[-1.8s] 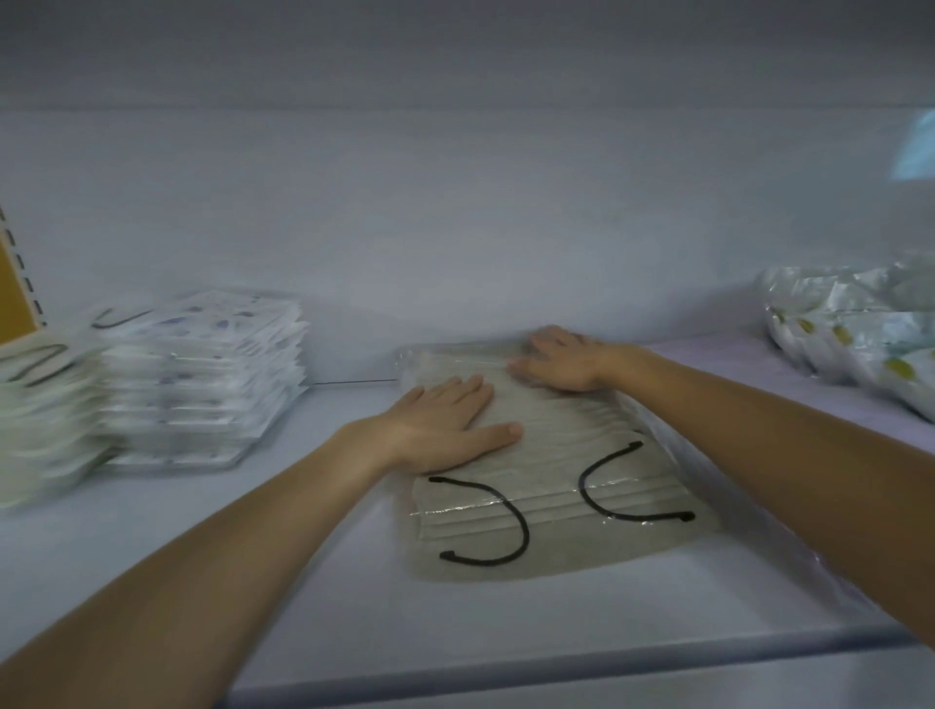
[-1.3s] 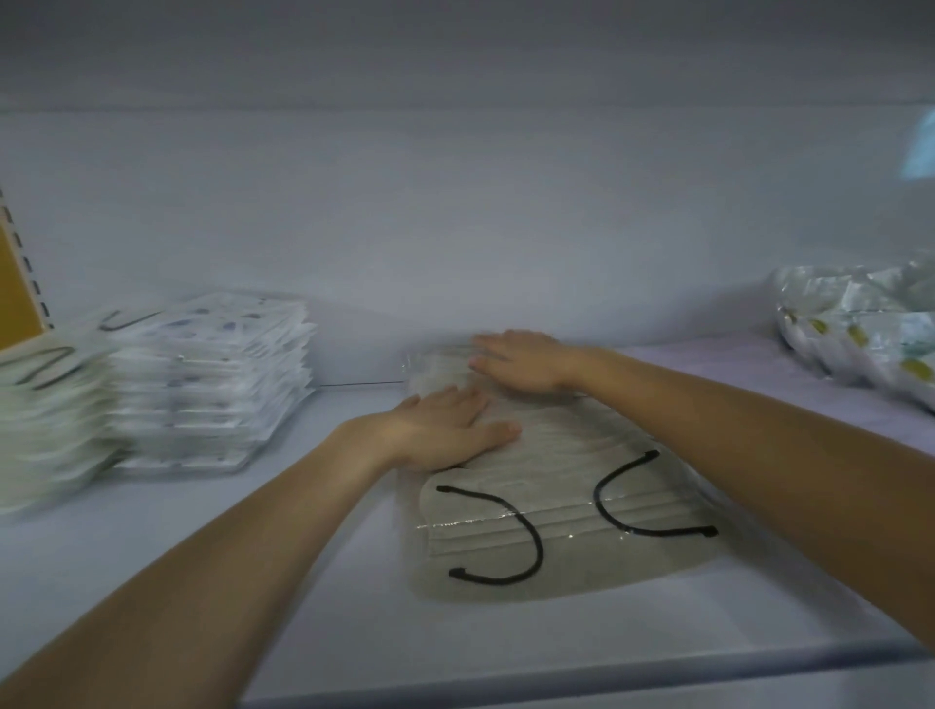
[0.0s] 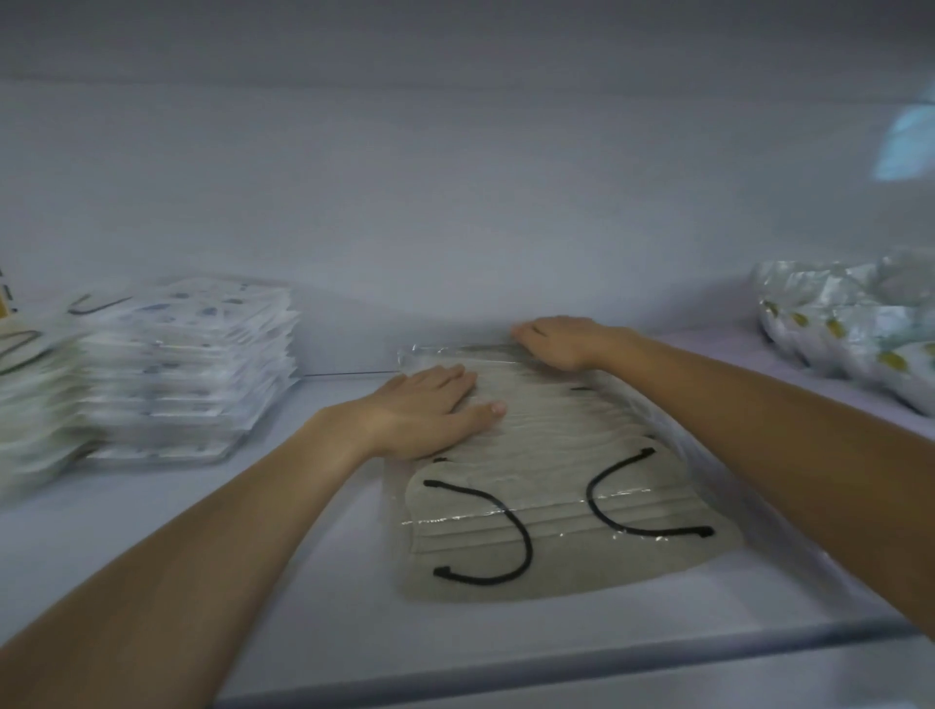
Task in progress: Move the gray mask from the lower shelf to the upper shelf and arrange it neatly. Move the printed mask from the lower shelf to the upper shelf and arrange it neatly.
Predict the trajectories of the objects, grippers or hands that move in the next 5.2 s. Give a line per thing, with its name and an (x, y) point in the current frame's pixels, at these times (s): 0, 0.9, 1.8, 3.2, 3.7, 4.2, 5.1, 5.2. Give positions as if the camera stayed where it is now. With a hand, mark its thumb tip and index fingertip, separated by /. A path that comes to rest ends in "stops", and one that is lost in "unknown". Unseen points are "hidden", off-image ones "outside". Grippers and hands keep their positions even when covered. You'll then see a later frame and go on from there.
stack of gray masks: (548, 465) (534, 470) (532, 454) stops
stack of printed masks: (190, 370) (190, 370) (190, 370) (190, 370) (190, 370) (190, 370) (233, 381) (240, 374)
left hand: (497, 410)/(473, 372) (499, 407)/(471, 403) (497, 374)/(469, 376) (464, 393)/(455, 371) (227, 447)/(189, 262) (154, 520)/(112, 334) (186, 482)/(151, 296) (217, 447)/(189, 285)
right hand: (511, 330)/(520, 335) (518, 389)/(515, 371) (534, 526)/(506, 443) (567, 492)/(513, 422) (296, 471)/(280, 298) (174, 453)/(164, 292) (312, 463)/(262, 321) (318, 457)/(274, 314)

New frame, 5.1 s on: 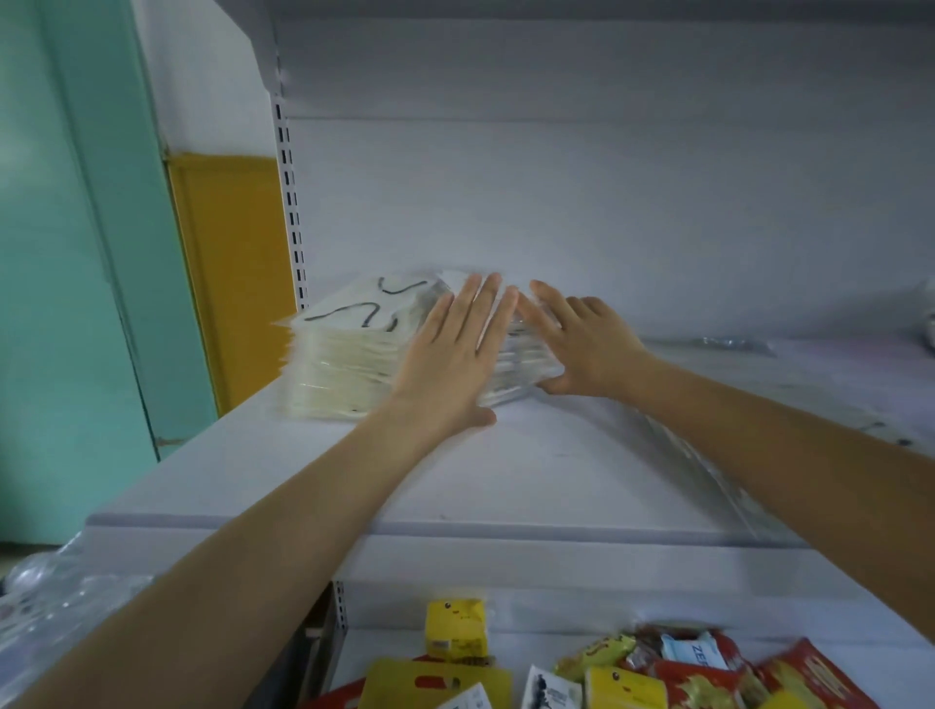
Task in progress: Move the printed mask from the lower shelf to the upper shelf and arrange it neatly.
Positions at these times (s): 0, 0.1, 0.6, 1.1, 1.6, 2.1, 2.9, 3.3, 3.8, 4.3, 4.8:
stack of printed masks: (504, 348) (506, 343) (520, 337) (512, 334) (512, 320) (498, 335) (528, 326) (528, 346) (523, 352) (558, 359) (527, 341)
single wrapped printed mask: hidden hidden hidden hidden hidden hidden hidden hidden (496, 393) (515, 332) (563, 363)
left hand: (488, 417)/(499, 280) (504, 394)/(514, 273) (509, 384)/(517, 293) (501, 381)/(513, 290) (502, 360)/(496, 272) (488, 395)/(479, 272) (455, 388)/(447, 363) (439, 383)/(443, 389) (464, 385)/(464, 399) (464, 257)/(465, 272) (563, 400)/(567, 388)
right hand: (553, 416)/(523, 304) (558, 412)/(533, 299) (547, 400)/(578, 288) (532, 383)/(562, 283) (517, 337)/(586, 297) (502, 313)/(535, 329) (580, 340)/(593, 273) (577, 359)/(585, 305) (561, 352)/(590, 302) stops

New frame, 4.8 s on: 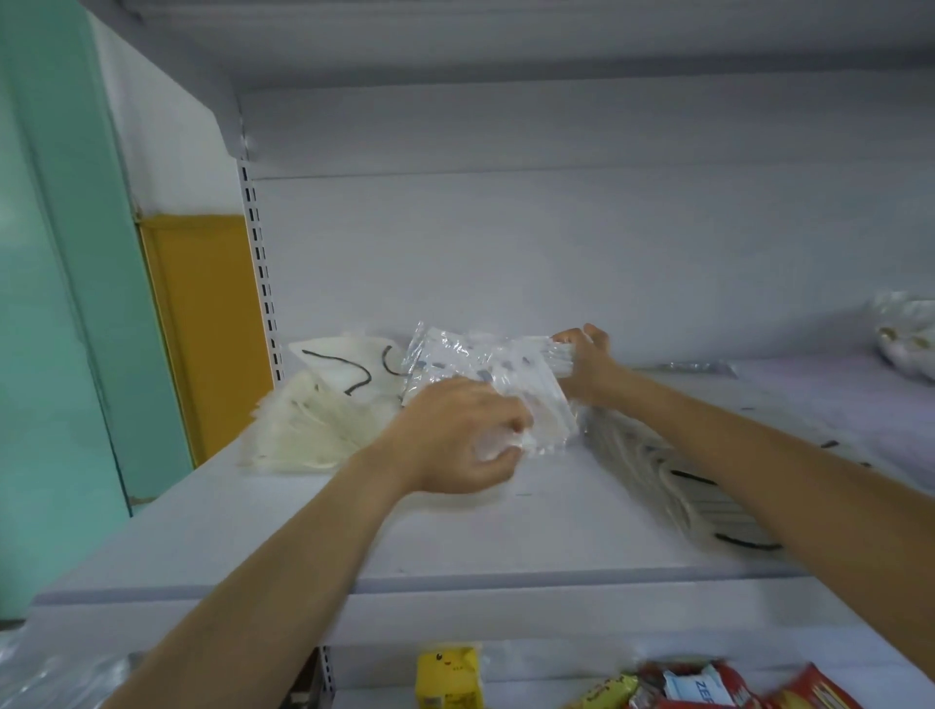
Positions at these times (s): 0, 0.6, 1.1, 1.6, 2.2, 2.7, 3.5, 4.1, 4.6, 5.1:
stack of printed masks: (497, 377) (501, 391) (517, 402) (493, 400) (502, 399) stops
stack of white masks with black loops: (324, 405) (324, 405) (324, 405) (345, 407) (351, 418) (328, 413) (316, 410) (292, 404) (301, 401) (307, 401)
single wrapped printed mask: (519, 402) (529, 434) hidden hidden hidden hidden hidden hidden hidden hidden
left hand: (519, 440)/(526, 426) (522, 392)/(560, 372) (498, 419)/(464, 373) (412, 407)/(395, 366) (365, 384)/(364, 378) (351, 382)/(351, 399) (326, 389)/(325, 381) (286, 347)/(295, 347) (288, 353)/(289, 350) (259, 330)/(244, 319)
right hand: (526, 391)/(552, 343) (557, 391)/(561, 333) (541, 369)/(542, 311) (557, 465)/(513, 402) (466, 436)/(443, 390) (391, 484)/(421, 432) (354, 367)/(388, 372) (327, 369)/(343, 376) (338, 369)/(351, 358) (388, 313)/(411, 316)

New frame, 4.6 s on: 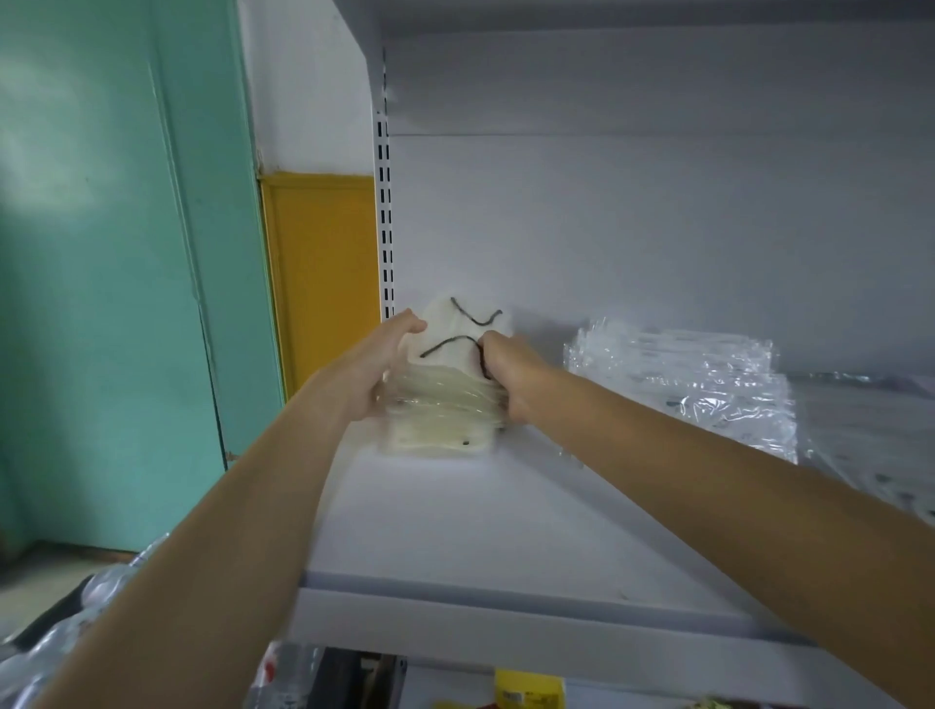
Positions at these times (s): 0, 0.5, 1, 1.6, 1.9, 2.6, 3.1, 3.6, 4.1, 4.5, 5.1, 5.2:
stack of printed masks: (679, 392) (679, 392) (693, 417) (670, 407) (664, 409) (655, 411) (651, 382) (651, 385) (649, 386) (653, 386) (647, 402) (639, 403)
left hand: (430, 327)/(421, 323) (408, 299)/(382, 287) (686, 442)/(661, 324) (693, 370)/(591, 310) (654, 324)/(602, 304) (650, 314)/(610, 322) (601, 308)/(559, 282) (611, 304)/(558, 294) (632, 322)/(553, 328) (642, 325)/(566, 324) (605, 322)/(557, 337) (582, 324)/(542, 340)
right hand: (477, 349)/(481, 338) (550, 291)/(560, 297) (741, 471)/(735, 333) (722, 423)/(734, 324) (715, 427)/(729, 323) (711, 426)/(722, 324) (689, 398)/(693, 287) (672, 353)/(673, 282) (630, 358)/(647, 307) (655, 355)/(660, 311) (636, 328)/(653, 288) (619, 348)/(638, 307)

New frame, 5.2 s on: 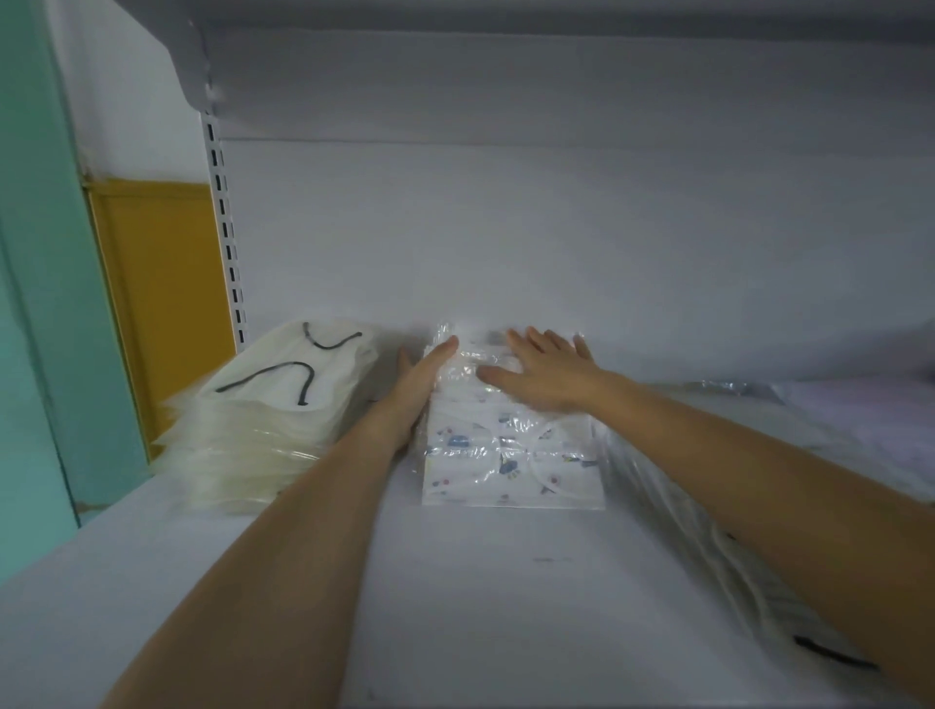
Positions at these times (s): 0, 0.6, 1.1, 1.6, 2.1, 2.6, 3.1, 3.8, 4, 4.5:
stack of printed masks: (511, 424) (515, 445) (512, 460) (512, 463) (508, 473) (516, 493) (521, 503) (528, 512) (527, 511) (519, 509)
left hand: (451, 342)/(428, 358) (460, 331)/(447, 358) (473, 344)/(453, 363) (470, 363)/(436, 328) (465, 358)/(435, 339) (452, 344)/(430, 337) (460, 350)/(454, 345) (483, 313)/(467, 319) (495, 328)/(487, 337) (493, 368)/(475, 358)
right hand: (477, 369)/(507, 322) (464, 367)/(497, 326) (479, 366)/(513, 325) (515, 370)/(537, 348) (518, 361)/(542, 329) (482, 375)/(507, 345) (500, 377)/(534, 356) (483, 383)/(504, 368) (508, 379)/(519, 375) (517, 359)/(536, 347)

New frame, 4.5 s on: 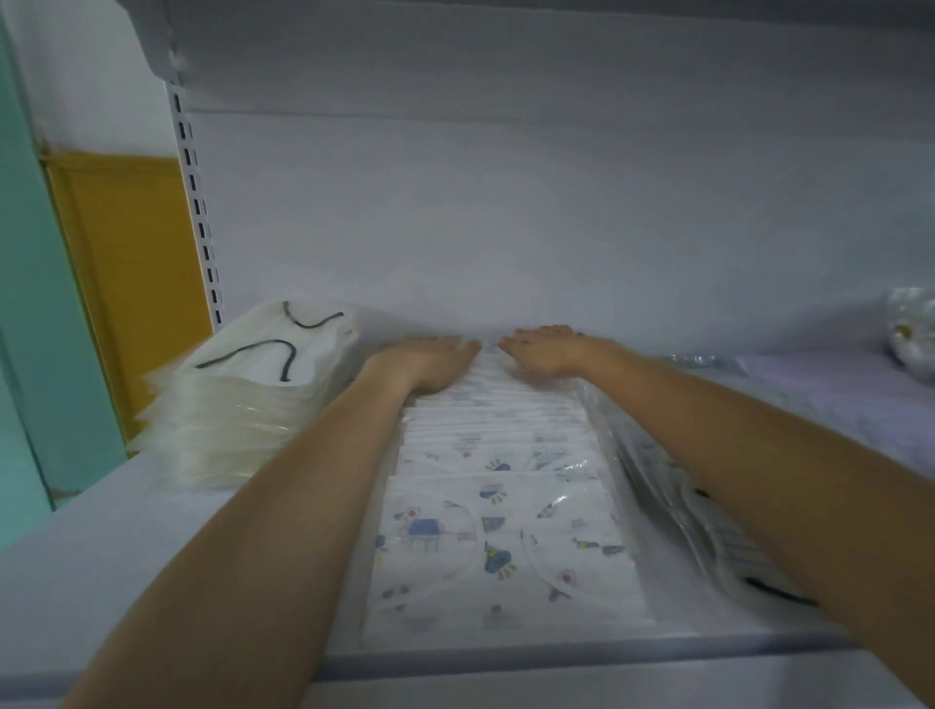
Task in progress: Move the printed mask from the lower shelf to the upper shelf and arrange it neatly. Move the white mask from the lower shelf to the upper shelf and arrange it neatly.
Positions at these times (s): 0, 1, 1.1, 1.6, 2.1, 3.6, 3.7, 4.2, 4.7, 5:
stack of printed masks: (500, 482) (521, 479) (523, 478) (526, 480) (535, 484) (518, 491) (520, 491) (526, 493) (507, 493) (507, 493)
left hand: (473, 346)/(455, 337) (550, 533)/(508, 424) (557, 527)/(516, 418) (567, 541)/(524, 439) (561, 524)/(528, 429) (430, 340)/(425, 363) (427, 340)/(421, 366) (439, 322)/(429, 334) (342, 282)/(340, 253) (254, 372)/(247, 346)
right hand: (496, 338)/(515, 326) (513, 394)/(503, 380) (517, 416)/(502, 412) (544, 407)/(524, 379) (627, 428)/(597, 384) (537, 348)/(533, 363) (531, 349)/(526, 351) (500, 338)/(500, 361) (337, 394)/(337, 306) (221, 459)/(277, 347)

